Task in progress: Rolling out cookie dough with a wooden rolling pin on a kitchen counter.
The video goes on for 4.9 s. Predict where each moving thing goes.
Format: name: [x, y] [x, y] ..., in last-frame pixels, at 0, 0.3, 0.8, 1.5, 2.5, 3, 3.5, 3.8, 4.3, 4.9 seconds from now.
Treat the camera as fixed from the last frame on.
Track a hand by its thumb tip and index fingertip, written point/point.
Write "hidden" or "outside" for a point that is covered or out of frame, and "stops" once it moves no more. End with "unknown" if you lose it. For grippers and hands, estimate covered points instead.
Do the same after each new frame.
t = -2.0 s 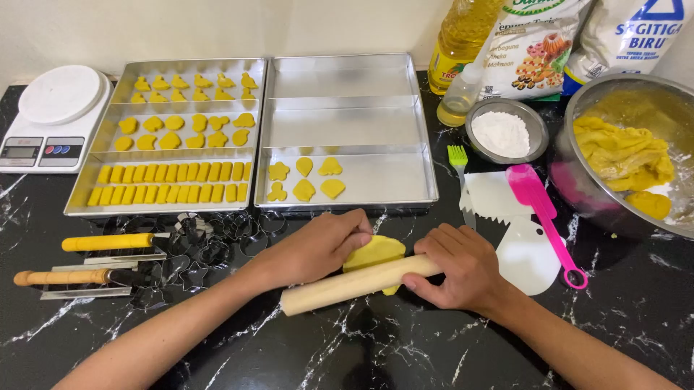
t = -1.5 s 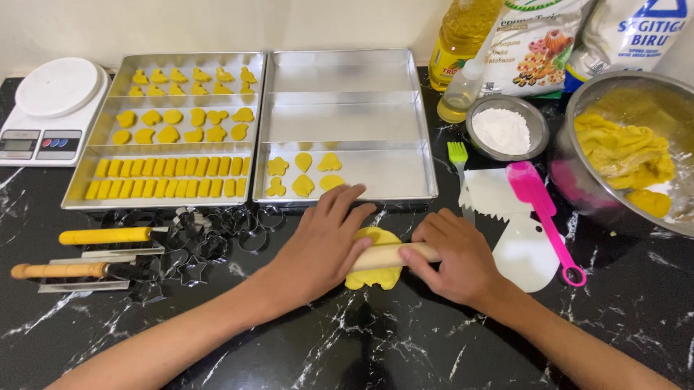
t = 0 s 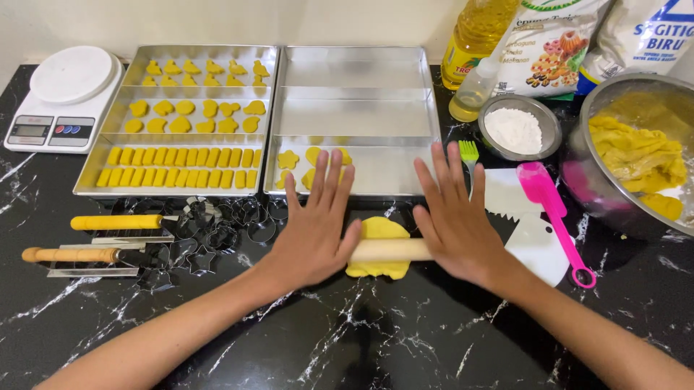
wooden rolling pin: [385, 250] [385, 222] [383, 208] [383, 264] [379, 210] [377, 199] [378, 221] [375, 242] [375, 266] [375, 209]
left hand: [358, 223]/[344, 164] [351, 182]/[334, 128] [343, 157]/[324, 113] [349, 253]/[349, 202] [337, 168]/[323, 118] [335, 144]/[327, 102] [337, 191]/[339, 136] [341, 230]/[339, 180] [341, 275]/[340, 225] [336, 172]/[332, 124]
right hand: [418, 211]/[421, 160] [420, 169]/[423, 125] [419, 145]/[423, 106] [417, 244]/[414, 190] [414, 148]/[417, 109] [418, 125]/[422, 95] [402, 186]/[407, 138] [406, 221]/[401, 172] [410, 260]/[398, 211] [414, 149]/[417, 108]

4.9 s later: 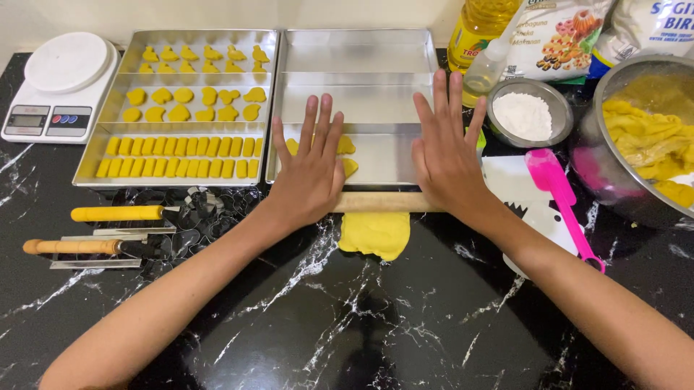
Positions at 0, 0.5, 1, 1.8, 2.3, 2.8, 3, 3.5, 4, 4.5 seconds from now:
wooden rolling pin: [380, 202] [379, 204] [370, 235] [374, 238] [373, 200] [372, 224] [375, 241] [375, 249] [376, 201] [375, 220]
left hand: [339, 164]/[334, 114] [342, 170]/[335, 119] [333, 221]/[332, 173] [345, 216]/[334, 163] [346, 151]/[329, 106] [340, 204]/[338, 151] [346, 236]/[346, 189] [351, 249]/[351, 199] [352, 165]/[355, 114] [342, 202]/[353, 152]
right hand: [420, 140]/[423, 96] [402, 158]/[402, 109] [397, 214]/[393, 166] [394, 210]/[400, 157] [406, 142]/[413, 95] [402, 199]/[401, 147] [405, 229]/[393, 179] [403, 244]/[392, 194] [403, 153]/[399, 105] [400, 200]/[388, 149]

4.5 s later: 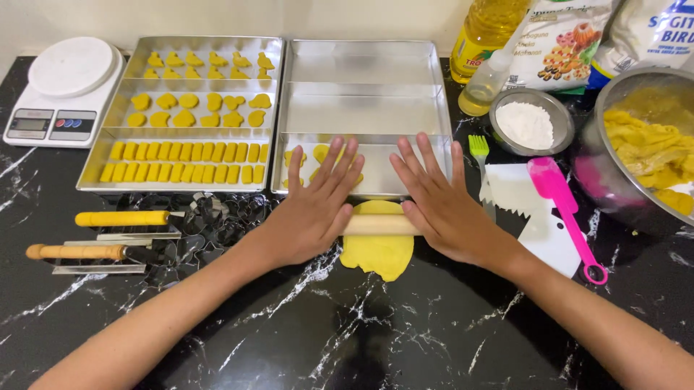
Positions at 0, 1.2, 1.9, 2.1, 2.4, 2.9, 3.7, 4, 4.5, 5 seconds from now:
wooden rolling pin: [382, 224] [391, 254] [438, 219] [493, 143] [481, 152] [469, 149] stops
left hand: [347, 206]/[358, 155] [349, 271]/[359, 219] [308, 184]/[320, 164] [358, 220]/[363, 200] [416, 262]/[423, 223] [440, 241]/[447, 213] [452, 244]/[466, 217] stops
right hand: [406, 204]/[395, 153] [408, 276]/[386, 224] [472, 251]/[455, 209] [501, 194]/[509, 152] [484, 167]/[496, 133] [466, 167]/[471, 138] [511, 211]/[496, 155] [515, 219]/[490, 169] [515, 228]/[493, 174] [504, 205]/[495, 161]

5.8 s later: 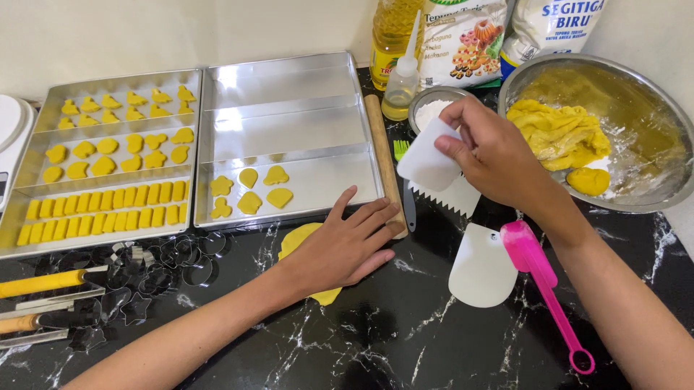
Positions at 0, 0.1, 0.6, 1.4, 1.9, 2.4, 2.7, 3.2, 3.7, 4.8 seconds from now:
flattened piece of yellow dough: [307, 257] [307, 257] [307, 257] [307, 257] [307, 257] [307, 257] [307, 257] [307, 257] [307, 257] [311, 270]
white rectangular dough scraper: [437, 157] [437, 155] [529, 215] [548, 243] [495, 222] [559, 195] [584, 206] [562, 198] [494, 198] [351, 255]
pink plastic spatula: [543, 282] [543, 282] [543, 282] [543, 282] [543, 282] [543, 282] [544, 271] [502, 219] [407, 257] [407, 257]
white rounded dough scraper: [483, 266] [483, 266] [483, 266] [483, 266] [464, 212] [471, 212] [465, 209] [458, 215] [438, 231] [438, 231]
white serrated scraper: [447, 193] [447, 193] [447, 193] [447, 193] [438, 166] stops
left hand: [392, 258]/[398, 227] [391, 258]/[397, 226] [411, 278]/[418, 250] [404, 268]/[407, 246] [405, 269]/[408, 247] [454, 311]/[471, 283] [505, 297]/[521, 259] [467, 262]/[465, 210] [412, 248]/[412, 199] [332, 294]/[328, 233]
right hand: [438, 142]/[448, 122] [442, 141]/[453, 119] [518, 197]/[543, 187] [519, 239]/[534, 229] [483, 227]/[481, 216] [541, 185]/[555, 175] [561, 189]/[599, 176] [525, 186]/[551, 179] [487, 173]/[507, 167] [364, 226]/[372, 208]

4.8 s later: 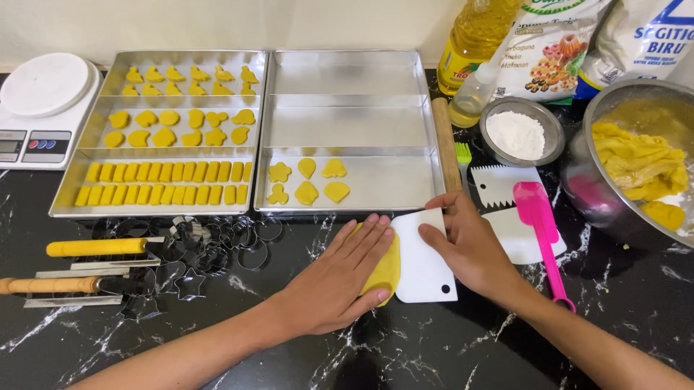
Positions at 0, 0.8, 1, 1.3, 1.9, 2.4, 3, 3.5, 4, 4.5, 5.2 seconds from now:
wooden rolling pin: [449, 163] [449, 163] [449, 163] [449, 163] [449, 163] [449, 163] [449, 163] [449, 163] [449, 163] [448, 168] [463, 133]
flattened piece of yellow dough: [371, 265] [359, 268] [362, 267] [394, 274] [370, 284] [367, 284] [358, 291] [368, 290] stops
white rectangular dough scraper: [424, 256] [446, 227] [453, 221] [464, 216] [471, 211] [479, 208] [500, 192] [532, 183] [512, 220] stops
left hand: [388, 292]/[387, 230] [345, 263]/[372, 248] [354, 261]/[381, 249] [374, 258]/[405, 251] [372, 301]/[398, 259] [379, 293]/[401, 273] [378, 279]/[376, 260] [395, 307]/[407, 253] [394, 309]/[407, 253] [401, 305]/[372, 253] [397, 278]/[394, 255]
right hand: [422, 227]/[429, 210] [451, 198]/[461, 176] [455, 192]/[464, 173] [466, 186]/[472, 165] [474, 181]/[478, 162] [484, 179]/[489, 158] [506, 163]/[513, 141] [533, 157]/[540, 132] [504, 189]/[518, 163] [441, 226]/[467, 168] [475, 176]/[475, 148]

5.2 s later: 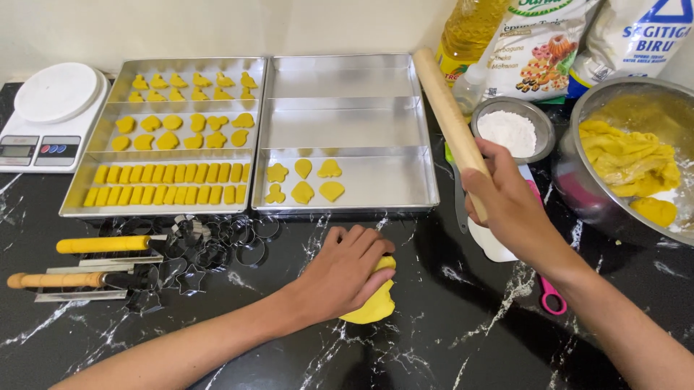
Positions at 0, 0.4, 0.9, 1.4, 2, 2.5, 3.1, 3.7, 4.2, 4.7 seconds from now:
wooden rolling pin: [453, 132] [380, 198] [303, 290] [308, 284] [314, 339] [337, 331] [348, 271] [335, 281] [335, 311] [334, 262]
left hand: [391, 274]/[389, 252] [324, 205]/[319, 177] [333, 259]/[317, 210] [319, 253]/[317, 201] [327, 295]/[327, 236] [334, 282]/[325, 228] [327, 222]/[314, 168] [345, 246]/[324, 197] [355, 315]/[343, 255] [339, 222]/[315, 167]
right hand: [466, 174]/[467, 147] [435, 238]/[437, 208] [412, 300]/[401, 270] [403, 250]/[390, 210] [392, 288]/[386, 231] [392, 290]/[395, 231] [392, 217]/[400, 167] [390, 222]/[396, 183] [401, 291]/[405, 236] [392, 209]/[405, 163]

